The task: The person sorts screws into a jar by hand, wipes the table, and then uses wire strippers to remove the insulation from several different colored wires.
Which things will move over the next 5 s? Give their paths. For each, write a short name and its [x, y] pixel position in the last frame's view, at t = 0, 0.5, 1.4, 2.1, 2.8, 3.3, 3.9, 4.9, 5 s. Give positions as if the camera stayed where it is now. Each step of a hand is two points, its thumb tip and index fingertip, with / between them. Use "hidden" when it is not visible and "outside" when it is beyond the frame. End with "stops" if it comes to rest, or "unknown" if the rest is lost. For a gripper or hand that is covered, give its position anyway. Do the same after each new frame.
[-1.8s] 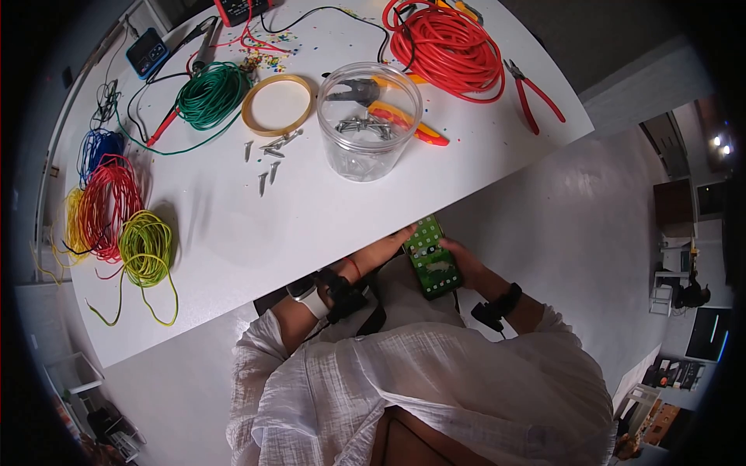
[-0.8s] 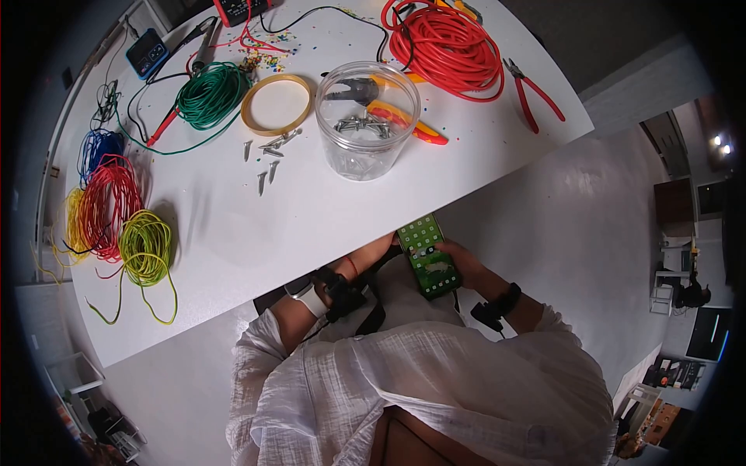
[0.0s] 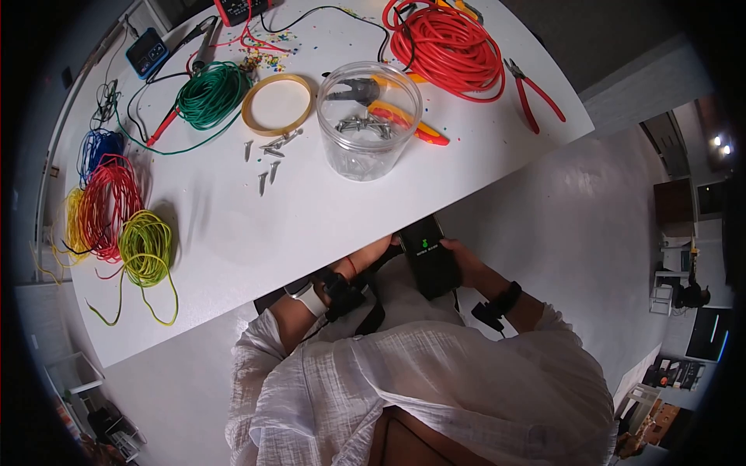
left hand: [396, 217]/[396, 222] [396, 218]/[399, 222] [401, 218]/[402, 221] [400, 216]/[404, 222] [408, 221]/[410, 223] [400, 216]/[405, 225] [404, 220]/[405, 225] [411, 231]/[409, 228] [411, 231]/[408, 231]
right hand: [440, 239]/[420, 247] [451, 230]/[418, 242] stops

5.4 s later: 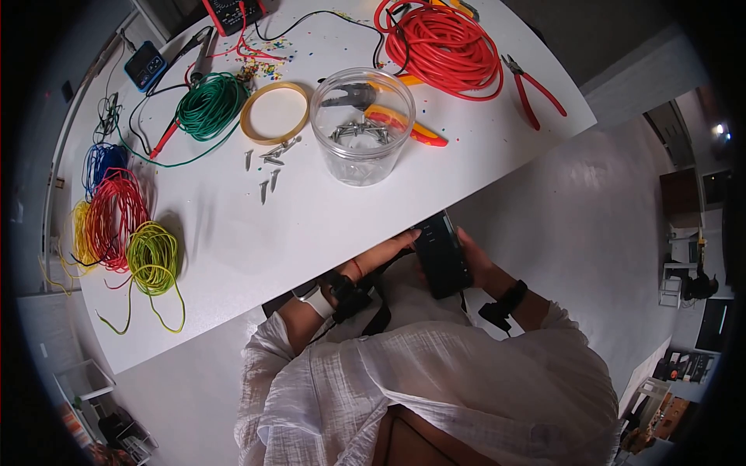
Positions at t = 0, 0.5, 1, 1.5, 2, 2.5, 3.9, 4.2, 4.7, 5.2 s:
left hand: [417, 234]/[416, 227] [415, 224]/[413, 227] [418, 229]/[416, 220] [431, 255]/[424, 215] [417, 227]/[413, 217] [399, 220]/[397, 215] [400, 219]/[403, 218] [407, 223]/[416, 228] [418, 291]/[416, 288] [437, 323]/[441, 310]
right hand: [462, 224]/[422, 242] [462, 224]/[422, 244] [461, 225]/[421, 247] [461, 225]/[424, 244] [458, 229]/[421, 247] [458, 232]/[422, 246] [458, 233]/[422, 248] [477, 242]/[447, 250] [482, 338]/[472, 312] [494, 322]/[483, 298]

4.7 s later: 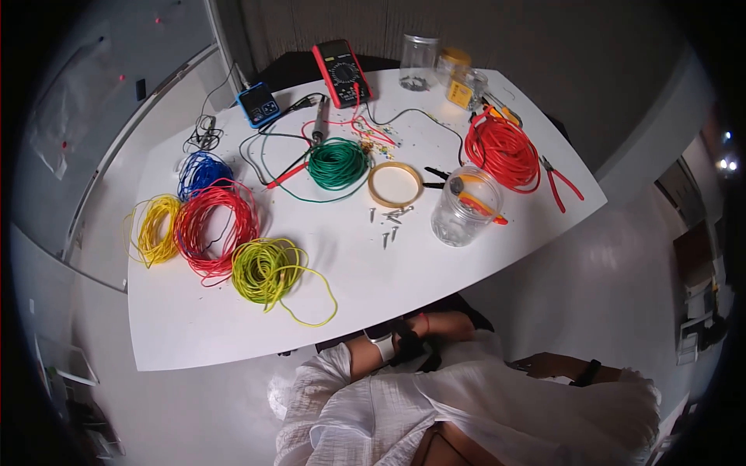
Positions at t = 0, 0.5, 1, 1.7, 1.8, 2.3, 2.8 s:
left hand: [473, 340]/[469, 339] [487, 365]/[489, 357] [488, 361]/[486, 350] [501, 360]/[495, 355] [495, 356]/[491, 353] [494, 360]/[493, 353] [469, 323]/[475, 320]
right hand: [520, 382]/[510, 363] [528, 373]/[517, 356] [529, 370]/[522, 357] [511, 370]/[516, 366] [509, 369]/[515, 367] [506, 367]/[509, 369] [499, 341]/[501, 341]

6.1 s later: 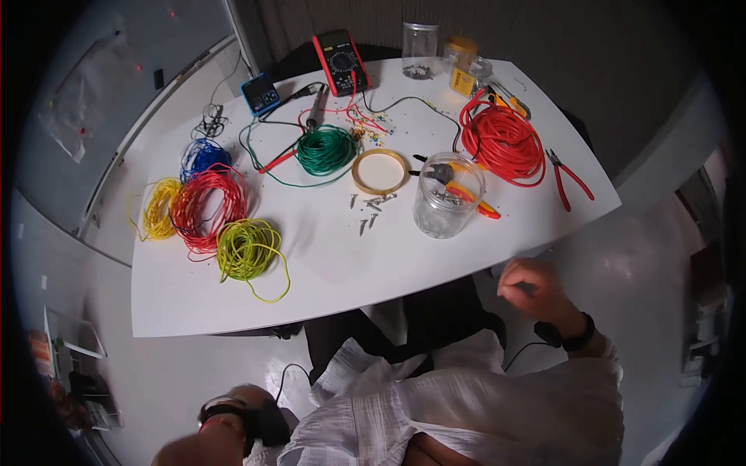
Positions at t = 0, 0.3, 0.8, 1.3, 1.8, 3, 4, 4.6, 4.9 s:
clear plastic jar: [449, 196] [449, 196] [438, 199] [432, 211] [417, 214] [401, 228] [353, 233] [327, 254] [317, 265]
small metal screws: [372, 207] [372, 207] [372, 207] [373, 200] [362, 134] hidden hidden hidden hidden

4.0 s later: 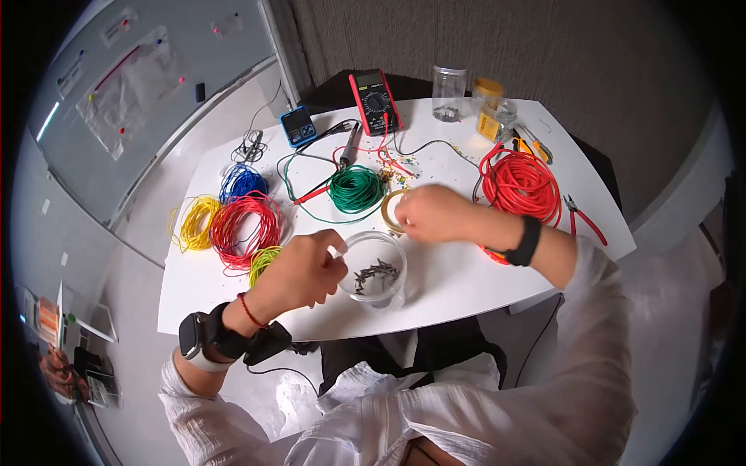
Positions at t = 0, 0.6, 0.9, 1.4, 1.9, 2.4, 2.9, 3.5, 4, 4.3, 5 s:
clear plastic jar: [373, 270] [350, 286] [341, 294] [343, 284] [358, 277] [434, 182] [433, 101] [399, 179] [335, 318] [332, 308] [364, 289]
gold jar lid: [396, 210] [396, 210] [396, 210] [396, 210] [396, 210] [396, 210] [396, 210] [400, 208] [403, 207] [398, 204] [356, 267]
left hand: [343, 266]/[347, 256] [315, 279]/[319, 270] [305, 289]/[309, 279] [305, 278]/[310, 269] [318, 272]/[324, 265] [334, 376]/[345, 347] [343, 373]/[348, 361] [358, 356]/[359, 318] [291, 332]/[343, 295] [283, 328]/[337, 292] [302, 299]/[360, 283]
right hand: [410, 228]/[410, 222] [394, 237]/[391, 235] [396, 243]/[395, 241] [364, 211]/[360, 209] [363, 270]/[349, 245] [462, 203]/[476, 189] [433, 102]/[448, 98] [437, 188]/[444, 179] [400, 238]/[404, 214] [414, 221]/[413, 220] [337, 291]/[309, 227]

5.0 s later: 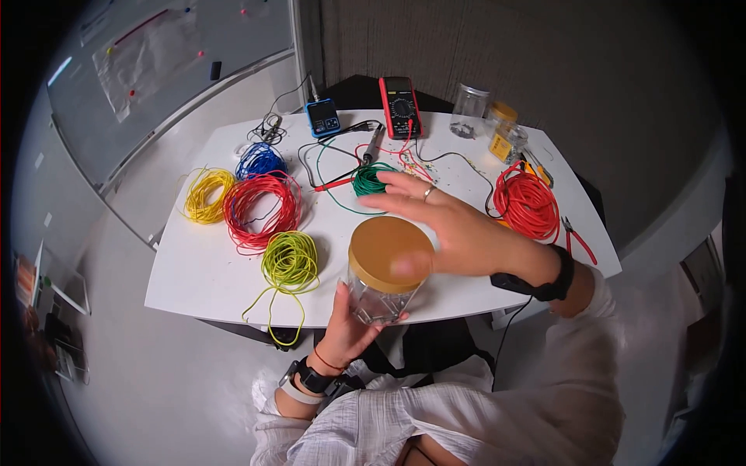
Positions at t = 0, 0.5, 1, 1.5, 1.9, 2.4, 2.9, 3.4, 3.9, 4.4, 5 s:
clear plastic jar: [384, 280] [387, 296] [390, 293] [388, 295] [378, 293] [378, 291] [386, 293] stops
gold jar lid: [392, 252] [410, 277] [427, 281] [428, 274] [421, 267] [421, 262] [431, 264] [436, 268] [431, 270] [432, 261] [426, 271]
left hand: [332, 280]/[386, 271] [348, 275]/[391, 268] [366, 285]/[383, 268] [370, 296]/[377, 273] [362, 287]/[373, 267] [362, 291]/[362, 269] [363, 291]/[371, 272] [372, 294]/[373, 273] [371, 297]/[369, 271] [370, 289]/[368, 267] [371, 289]/[378, 270]
right hand: [393, 265]/[370, 201] [416, 321]/[366, 274] [430, 304]/[399, 256] [423, 304]/[399, 249] [415, 322]/[375, 245] [399, 304]/[389, 241] [420, 302]/[404, 246] [426, 297]/[406, 241] [421, 308]/[395, 248] [420, 314]/[390, 249] [432, 322]/[394, 261]

